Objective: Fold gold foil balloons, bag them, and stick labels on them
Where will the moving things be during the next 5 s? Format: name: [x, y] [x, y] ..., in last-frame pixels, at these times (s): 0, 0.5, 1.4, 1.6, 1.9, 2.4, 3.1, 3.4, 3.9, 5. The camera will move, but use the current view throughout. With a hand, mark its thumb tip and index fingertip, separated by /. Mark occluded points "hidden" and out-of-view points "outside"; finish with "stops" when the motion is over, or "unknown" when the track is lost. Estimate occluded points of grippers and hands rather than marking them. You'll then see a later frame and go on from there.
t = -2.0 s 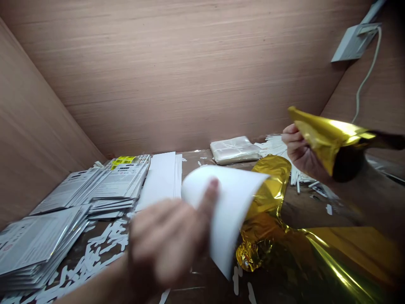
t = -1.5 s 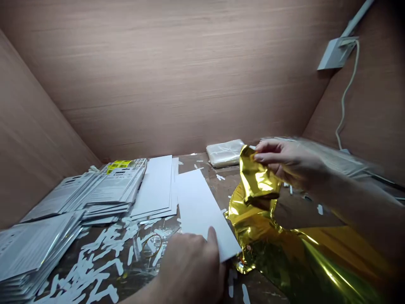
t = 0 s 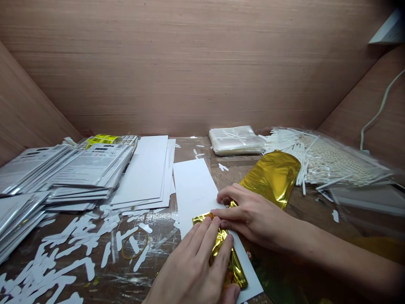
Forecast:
white printed packaging card: [201, 209] [201, 209] [202, 203] [209, 198] [218, 218] [218, 249] [209, 258] [210, 262] [209, 239] [221, 213]
folded gold foil balloon: [221, 247] [219, 248] [221, 246] [220, 248] [226, 255] hidden hidden hidden hidden hidden
left hand: [233, 280]/[231, 235] [228, 277]/[225, 233] [233, 281]/[227, 235] [230, 282]/[226, 234] [235, 288]/[231, 236] [240, 300]/[256, 281] [219, 228]/[208, 204] [211, 233]/[193, 232] [201, 228]/[198, 219] [197, 190]/[190, 198]
right hand: [220, 221]/[213, 223] [223, 217]/[210, 196] [220, 200]/[222, 202] [222, 201]/[226, 205] [224, 204]/[220, 210] unknown

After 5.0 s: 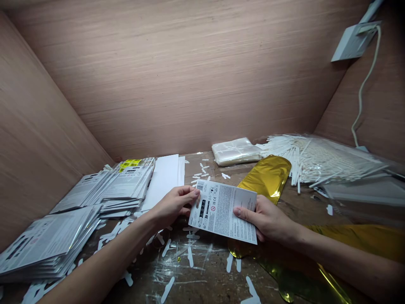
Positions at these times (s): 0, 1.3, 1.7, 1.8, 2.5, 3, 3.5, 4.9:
white printed packaging card: [224, 211] [226, 216] [232, 206] [236, 193] [245, 180] [240, 186] [230, 208] [242, 189]
clear plastic bag: hidden hidden [212, 219] [213, 213] [209, 180] [200, 166] [193, 155] [198, 154]
left hand: [202, 193]/[199, 201] [203, 211]/[205, 210] [191, 190]/[194, 193] [191, 186]/[194, 191] [200, 179]/[198, 180] [198, 168]/[180, 161] [200, 165]/[195, 162] [214, 178]/[208, 165]
right hand: [231, 211]/[234, 220] [236, 215]/[238, 227] [246, 211]/[249, 221] [248, 204]/[247, 210] [249, 183]/[251, 197] [246, 189]/[245, 203] [237, 207]/[242, 218] [248, 192]/[244, 200]

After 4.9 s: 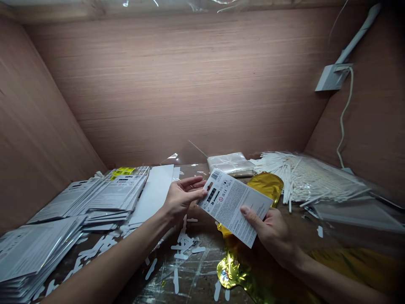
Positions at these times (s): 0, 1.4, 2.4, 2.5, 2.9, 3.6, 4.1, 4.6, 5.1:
white printed packaging card: [234, 206] [242, 193] [232, 198] [225, 196] [219, 191] [216, 191] [215, 193] [213, 191] [212, 189]
clear plastic bag: [193, 167] [198, 170] [204, 180] [204, 181] [218, 190] [216, 191] [215, 193] [213, 191] [212, 189]
left hand: [208, 193]/[202, 178] [211, 190]/[206, 180] [214, 186]/[213, 181] [212, 184]/[209, 179] unknown

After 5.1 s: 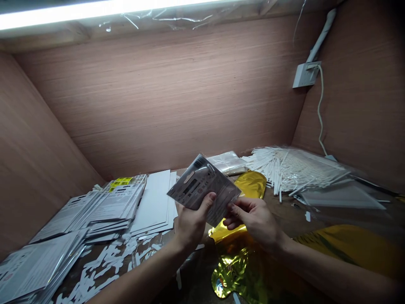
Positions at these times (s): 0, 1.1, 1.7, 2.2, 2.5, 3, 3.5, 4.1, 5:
white printed packaging card: [204, 189] [208, 197] [202, 196] [202, 196] [201, 194] [206, 197] [211, 203] [208, 203] [213, 202]
clear plastic bag: [204, 189] [210, 199] [204, 199] [205, 199] [204, 198] [209, 202] [214, 207] [210, 208] [214, 205]
thin white straw: hidden hidden [235, 192] [237, 192] [238, 184] [242, 195] hidden hidden hidden
left hand: [210, 190]/[204, 184] [206, 192]/[209, 191] [197, 191]/[205, 187] [197, 191]/[205, 187] [195, 191]/[200, 185] [202, 195]/[204, 189] [207, 199]/[211, 196] [207, 199]/[210, 196] [211, 203]/[195, 177]
right hand: [226, 204]/[226, 214] [275, 186]/[277, 184] [247, 191]/[248, 198] [249, 190]/[249, 196] [252, 185]/[251, 189] [246, 206]/[233, 192] [243, 213]/[244, 207] [237, 212]/[232, 212] [242, 207]/[238, 214]

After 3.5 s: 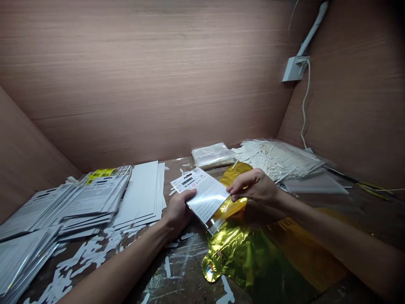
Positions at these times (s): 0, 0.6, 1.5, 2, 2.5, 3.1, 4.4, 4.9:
left hand: [196, 190]/[200, 187] [196, 190]/[199, 187] [200, 193]/[185, 168] [213, 208]/[218, 204] [212, 209]/[217, 205] [211, 208]/[217, 205] [221, 223]/[220, 216] [212, 218]/[212, 226]
right hand: [232, 201]/[233, 196] [226, 201]/[222, 201] [231, 196]/[227, 203] [215, 226]/[214, 232] [215, 225]/[216, 229] [220, 214]/[219, 218] [239, 196]/[224, 164] [239, 203]/[217, 180]

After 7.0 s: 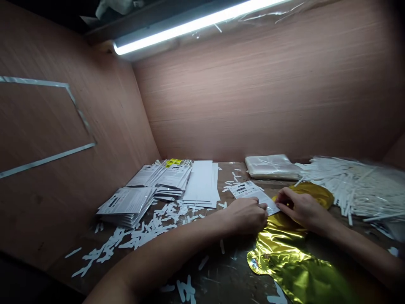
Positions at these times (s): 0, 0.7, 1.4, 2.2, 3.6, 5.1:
white printed packaging card: [254, 197] [255, 191] [130, 199] [128, 197] [123, 196] [123, 196]
clear plastic bag: [254, 197] [255, 191] [130, 199] [128, 197] [123, 196] [123, 196]
left hand: [266, 222]/[261, 223] [259, 207]/[273, 194] [133, 203]/[136, 195] [144, 202]/[144, 198] [148, 194]/[146, 183] [193, 184]/[192, 169]
right hand: [277, 204]/[279, 203] [281, 209]/[275, 204] [279, 214]/[271, 191] [277, 223]/[268, 198] [276, 223]/[266, 202] [275, 220]/[264, 203]

